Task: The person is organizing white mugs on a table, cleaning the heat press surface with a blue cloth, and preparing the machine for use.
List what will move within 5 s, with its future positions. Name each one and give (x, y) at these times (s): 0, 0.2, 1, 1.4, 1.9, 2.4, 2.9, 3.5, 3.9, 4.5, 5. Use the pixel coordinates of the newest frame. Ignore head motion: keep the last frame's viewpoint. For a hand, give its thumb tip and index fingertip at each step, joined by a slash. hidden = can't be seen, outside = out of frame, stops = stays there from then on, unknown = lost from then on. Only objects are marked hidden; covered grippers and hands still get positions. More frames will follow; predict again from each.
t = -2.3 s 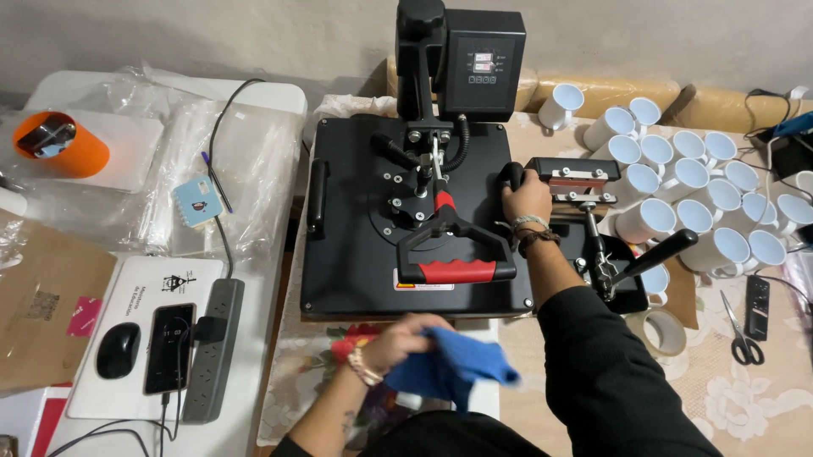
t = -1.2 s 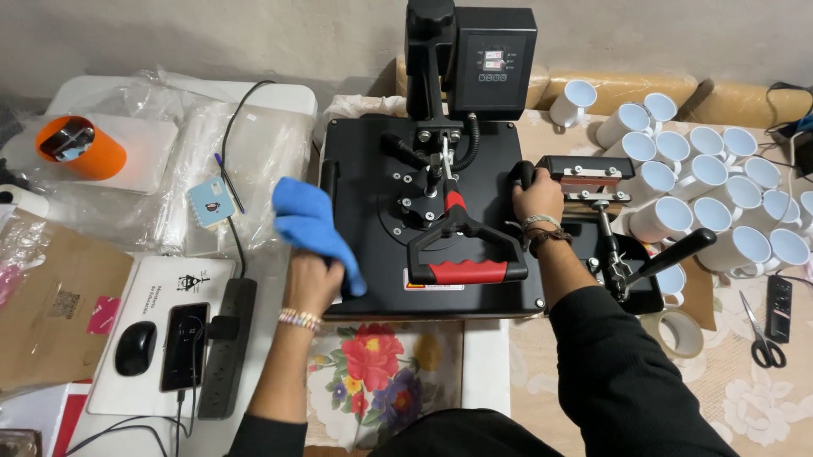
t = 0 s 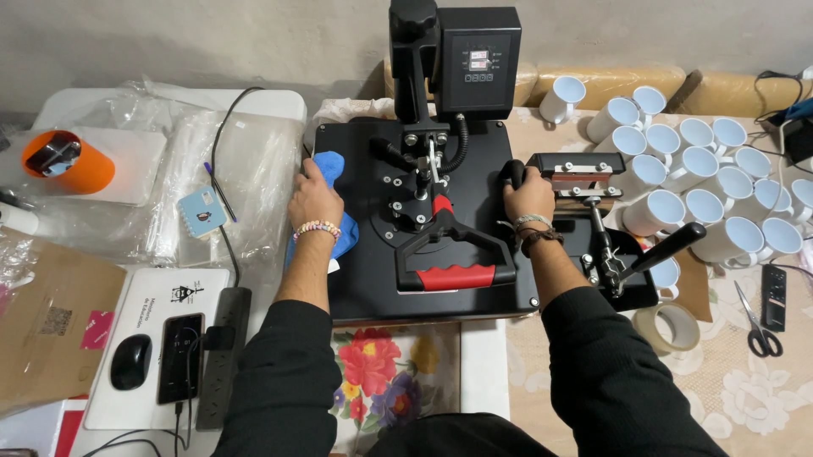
blue cloth: (330, 209) (331, 212) (331, 215) (288, 208) (400, 237) (391, 256) (385, 256) (384, 247) stops
left hand: (329, 191)/(305, 164) (330, 191)/(305, 164) (333, 189)/(309, 162) (254, 180)/(254, 172) (390, 241)/(369, 209) (416, 252)/(399, 214) (417, 254)/(386, 217) (417, 237)/(382, 206) stops

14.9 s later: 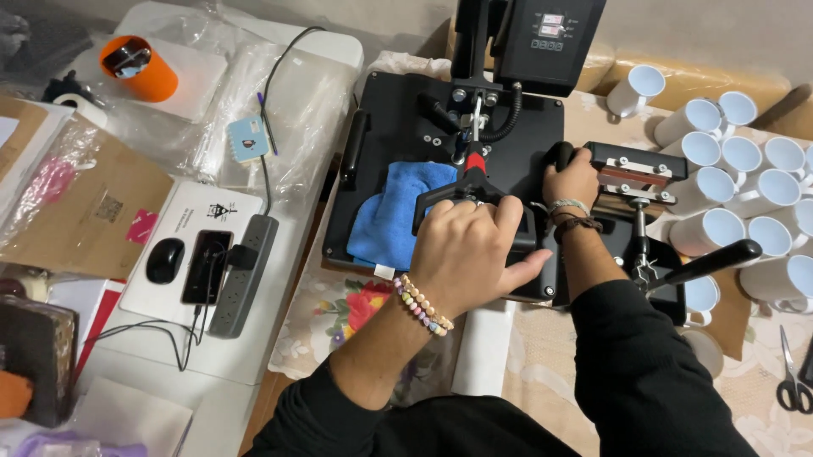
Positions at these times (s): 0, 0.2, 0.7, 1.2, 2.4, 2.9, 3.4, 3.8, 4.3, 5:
blue cloth: (396, 216) (396, 216) (396, 216) (396, 216) (351, 201) stops
heat press lever with red grip: (474, 223) (471, 223) (463, 227) (462, 213) (489, 242) (495, 240) (491, 239) (491, 222) (491, 210) (525, 23)
left hand: (548, 252)/(503, 215) (549, 250)/(502, 226) (520, 246)/(510, 210) (452, 277)/(464, 254) (363, 163)/(345, 136) (366, 163)/(359, 129) (364, 163)/(356, 131) (362, 163)/(355, 131) (362, 164)/(354, 132) (358, 160)/(350, 126)
right hand: (554, 166)/(575, 155) (552, 166)/(573, 156) (548, 166)/(570, 155) (545, 149)/(573, 129) (448, 210)/(448, 187) (465, 209)/(457, 186) (464, 205)/(455, 185) (473, 201)/(460, 178) (474, 191)/(459, 172) (504, 9)/(522, 30)

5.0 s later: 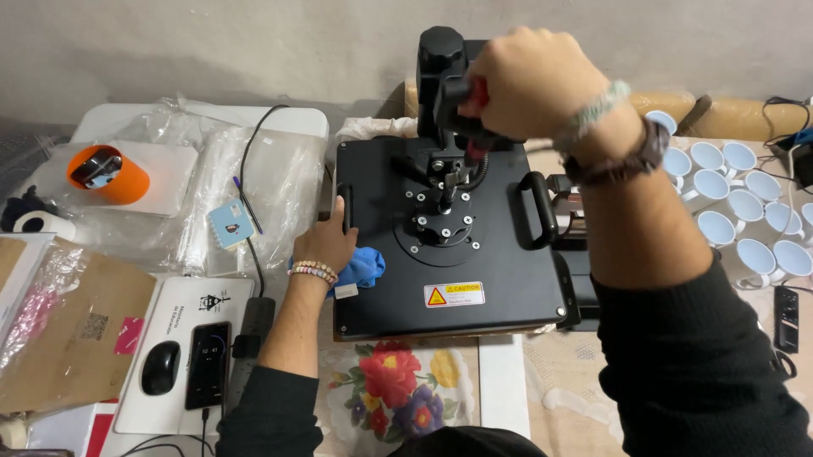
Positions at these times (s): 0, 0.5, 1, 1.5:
blue cloth: (356, 268) (355, 267) (354, 266) (336, 256)
heat press lever with red grip: (495, 102) (469, 17) stops
right hand: (478, 95)/(496, 109) (463, 15)/(445, 12) (454, 42)/outside (530, 217)/(523, 192)

